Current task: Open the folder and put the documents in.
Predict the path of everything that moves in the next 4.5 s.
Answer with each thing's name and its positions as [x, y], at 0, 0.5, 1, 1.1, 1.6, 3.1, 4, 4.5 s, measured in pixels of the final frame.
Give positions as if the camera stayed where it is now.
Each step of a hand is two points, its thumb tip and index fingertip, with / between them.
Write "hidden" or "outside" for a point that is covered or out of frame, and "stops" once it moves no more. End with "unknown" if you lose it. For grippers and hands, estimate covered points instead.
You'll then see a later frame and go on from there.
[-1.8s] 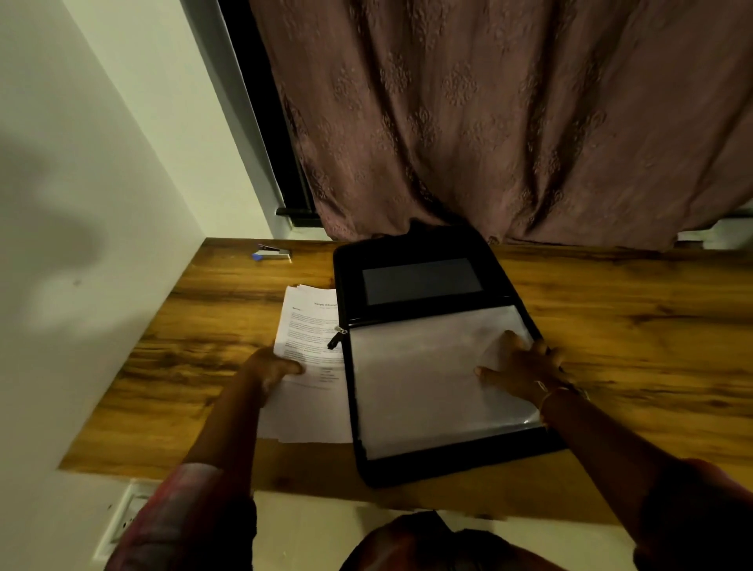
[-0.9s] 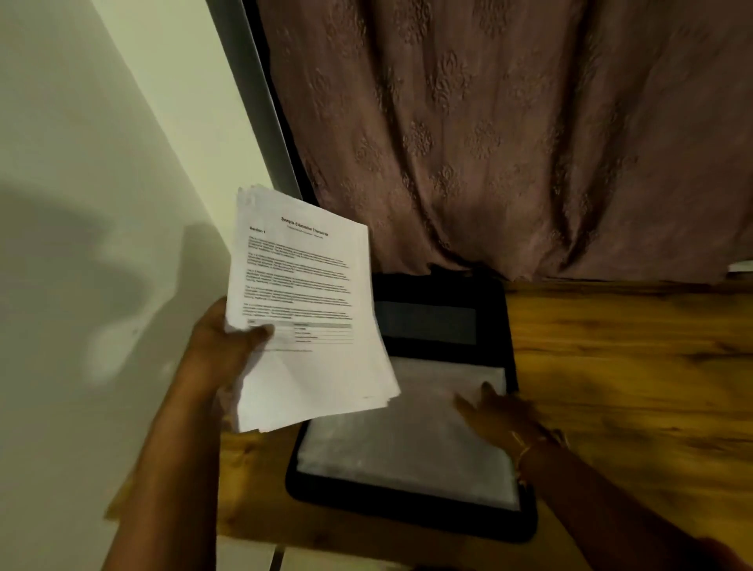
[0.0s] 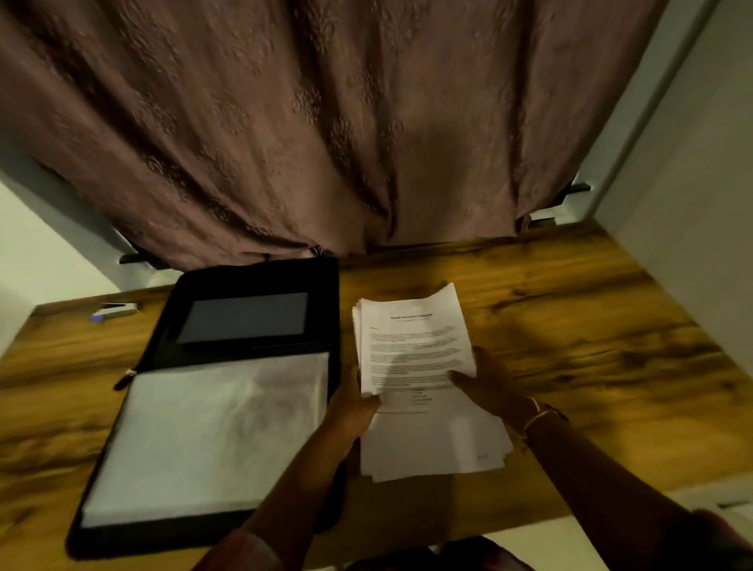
black zip folder with clear sleeves: [229, 389] [229, 389] [229, 389] [229, 389] [229, 389] [229, 389] [241, 383] [195, 389]
stack of printed papers: [421, 383] [430, 381] [438, 374] [439, 374] [464, 419] stops
printed document with title: hidden hidden [419, 378] [420, 377] [435, 379] [410, 371] [428, 377] [374, 381]
left hand: [385, 389]/[380, 362] [376, 391]/[366, 380] [364, 376]/[364, 371] [364, 374]/[363, 373] [382, 372]/[385, 379] [306, 444]/[297, 442] [339, 443]/[291, 422] [283, 449]/[238, 429]
right hand: [446, 373]/[450, 355] [454, 374]/[466, 345] [460, 367]/[478, 340] [457, 370]/[476, 341] [436, 313]/[445, 274] [456, 351]/[453, 341] [467, 345]/[464, 334] [416, 350]/[409, 337]

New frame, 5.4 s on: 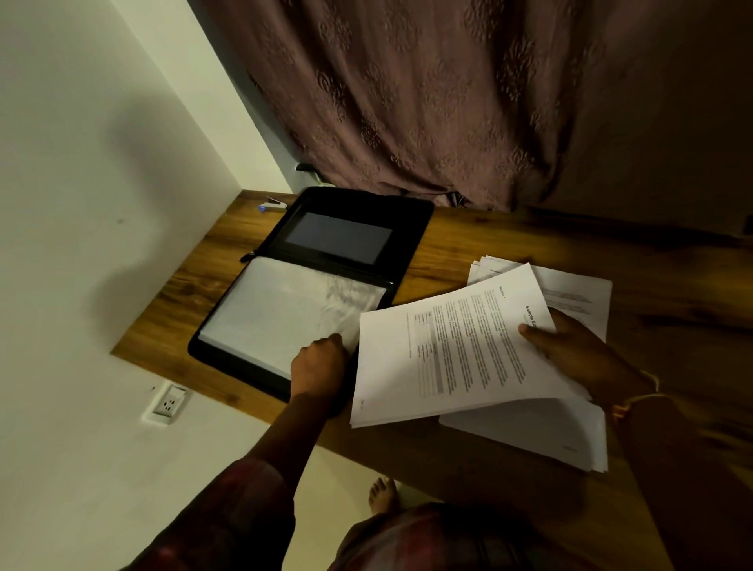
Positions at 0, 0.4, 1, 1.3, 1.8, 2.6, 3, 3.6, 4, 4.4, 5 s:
printed document with title: [461, 351] [465, 352] [440, 321] [432, 321] [430, 336] [434, 328] [422, 337] [360, 324] [353, 325] [322, 319] [288, 307]
left hand: [339, 348]/[336, 354] [328, 324]/[329, 326] [321, 342]/[324, 332] [316, 365]/[318, 357] [320, 368]/[310, 359] [318, 372]/[321, 360] [320, 385]/[324, 359] [323, 385]/[322, 361] [309, 373]/[310, 357] [305, 369]/[308, 352] [307, 357]/[310, 343]
right hand: [523, 323]/[516, 310] [527, 325]/[519, 311] [503, 318]/[501, 295] [495, 325]/[492, 302] [490, 338]/[491, 314] [487, 351]/[485, 327] [474, 350]/[471, 328] [425, 324]/[411, 319] [407, 336]/[397, 326] [382, 326]/[380, 325] [353, 324]/[346, 317]

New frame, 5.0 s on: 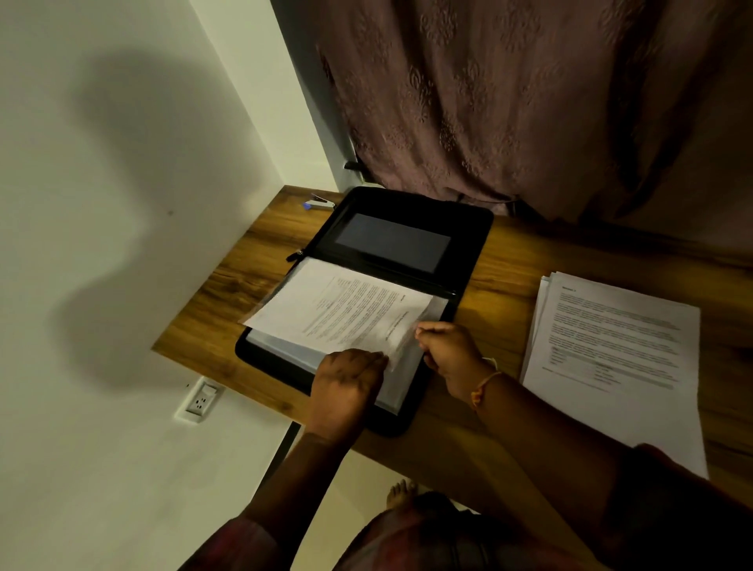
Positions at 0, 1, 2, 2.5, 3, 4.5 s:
printed document with title: [344, 312] [363, 229] [391, 238] stops
printed document: [618, 369] [618, 369] [618, 369] [618, 369] [607, 380] [550, 332]
left hand: [377, 370]/[380, 356] [398, 317]/[392, 290] [411, 336]/[404, 314] [543, 383]/[530, 365] [548, 369]/[537, 364] [492, 324]/[503, 295]
right hand: [420, 336]/[411, 328] [433, 244]/[434, 246] [460, 292]/[476, 271] [599, 384]/[615, 366] [588, 406]/[604, 383] [669, 275]/[712, 230]

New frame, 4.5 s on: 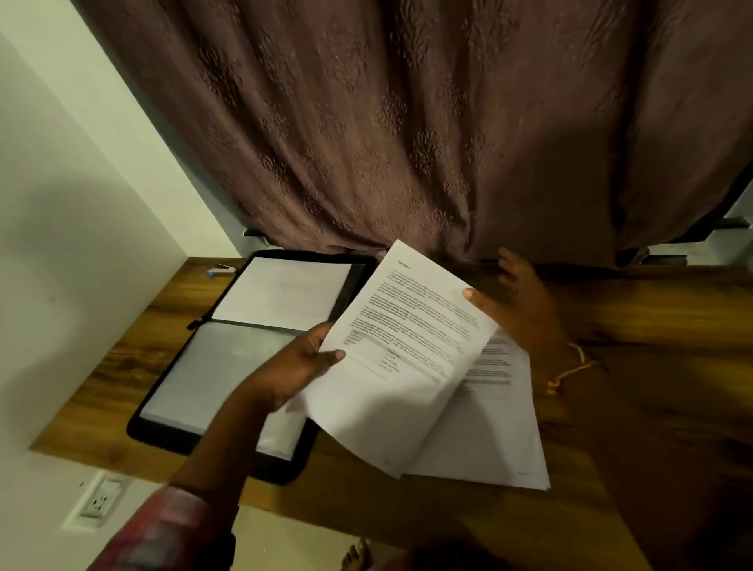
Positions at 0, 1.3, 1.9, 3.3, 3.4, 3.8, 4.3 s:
printed document: [394, 353] [413, 378] [407, 385] [379, 370] stops
left hand: [346, 354]/[356, 328] [300, 412]/[299, 420] [287, 388]/[281, 398] [268, 421]/[268, 411] [267, 418]/[268, 411] [269, 424]/[269, 413] [280, 420]/[273, 413]
right hand: [464, 292]/[492, 255] [468, 344]/[462, 339] [461, 354]/[454, 342] [435, 363]/[437, 344] [434, 364]/[436, 345] [437, 370]/[438, 351] [431, 375]/[434, 360]

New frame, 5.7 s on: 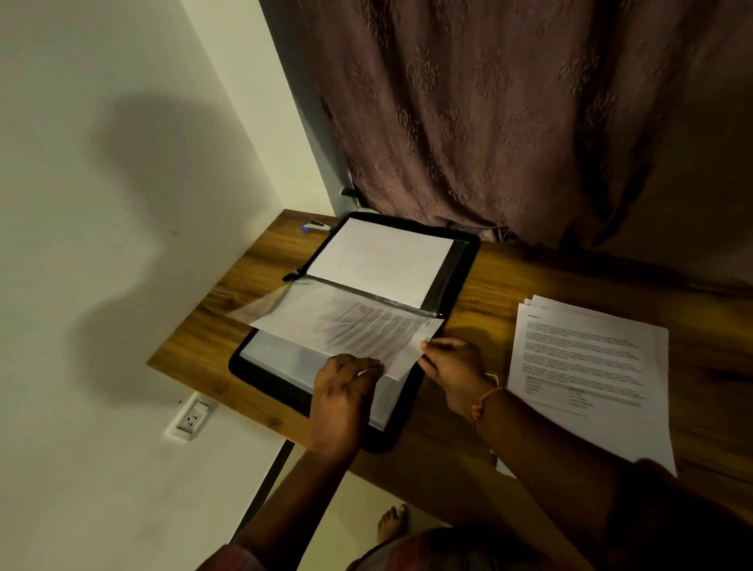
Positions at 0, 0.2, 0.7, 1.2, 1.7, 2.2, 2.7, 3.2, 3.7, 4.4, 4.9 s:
printed document: [344, 326] [334, 322] [327, 314] [350, 257] [376, 257] [384, 261] stops
printed document: [586, 383] [586, 383] [586, 383] [586, 383] [586, 383] [586, 383] [586, 383] [593, 406] [592, 406] [597, 406] [572, 376]
left hand: [370, 382]/[378, 365] [373, 378]/[380, 364] [369, 358]/[378, 348] [376, 327]/[383, 310] [394, 374]/[385, 342] [404, 372]/[392, 347] [530, 405]/[521, 385] [525, 380]/[522, 379] [520, 381]/[515, 382] [537, 398]/[532, 371] [512, 342]/[525, 325]
right hand: [421, 347]/[425, 343] [417, 346]/[413, 339] [407, 346]/[416, 323] [422, 276]/[423, 276] [449, 277]/[454, 275] [512, 338]/[520, 332] [565, 442]/[582, 416] [562, 428]/[579, 403] [565, 437]/[583, 416] [574, 435]/[586, 411] [625, 318]/[666, 282]

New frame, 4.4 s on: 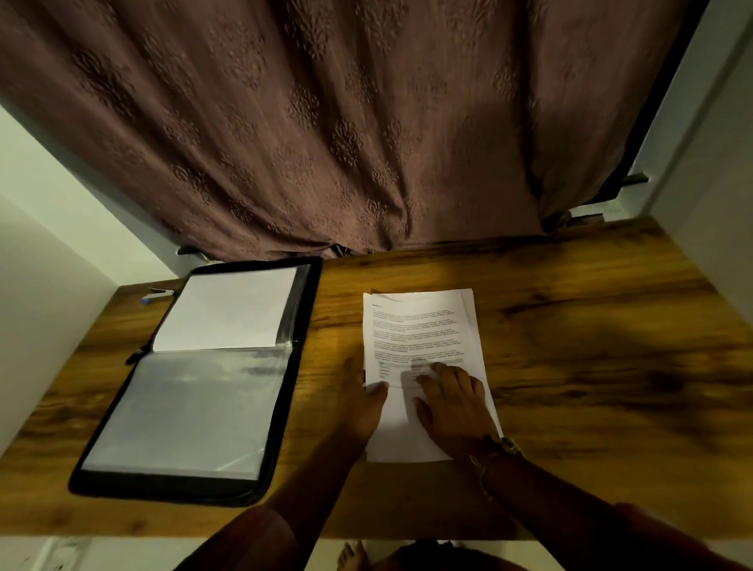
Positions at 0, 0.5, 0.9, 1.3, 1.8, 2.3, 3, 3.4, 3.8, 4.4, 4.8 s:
printed document: [424, 372] [377, 358] [326, 348] [346, 362] [352, 379] [344, 390] [339, 370] [331, 376] [329, 387] [327, 389] [278, 403]
left hand: [385, 384]/[376, 362] [335, 346]/[342, 327] [252, 311]/[257, 292] [265, 428]/[257, 421] [247, 421]/[253, 431] [232, 403]/[235, 406] [236, 442]/[229, 418] [229, 445]/[229, 433] [221, 458]/[222, 440] [220, 456]/[223, 444] [222, 450]/[226, 440]
right hand: [420, 403]/[427, 379] [405, 295]/[428, 256] [380, 293]/[372, 291] [406, 329]/[408, 327] [414, 337]/[410, 329] [404, 344]/[394, 335] [398, 333]/[392, 323] [396, 345]/[395, 332] [394, 355]/[399, 343] [392, 366]/[396, 353] [350, 370]/[343, 363]

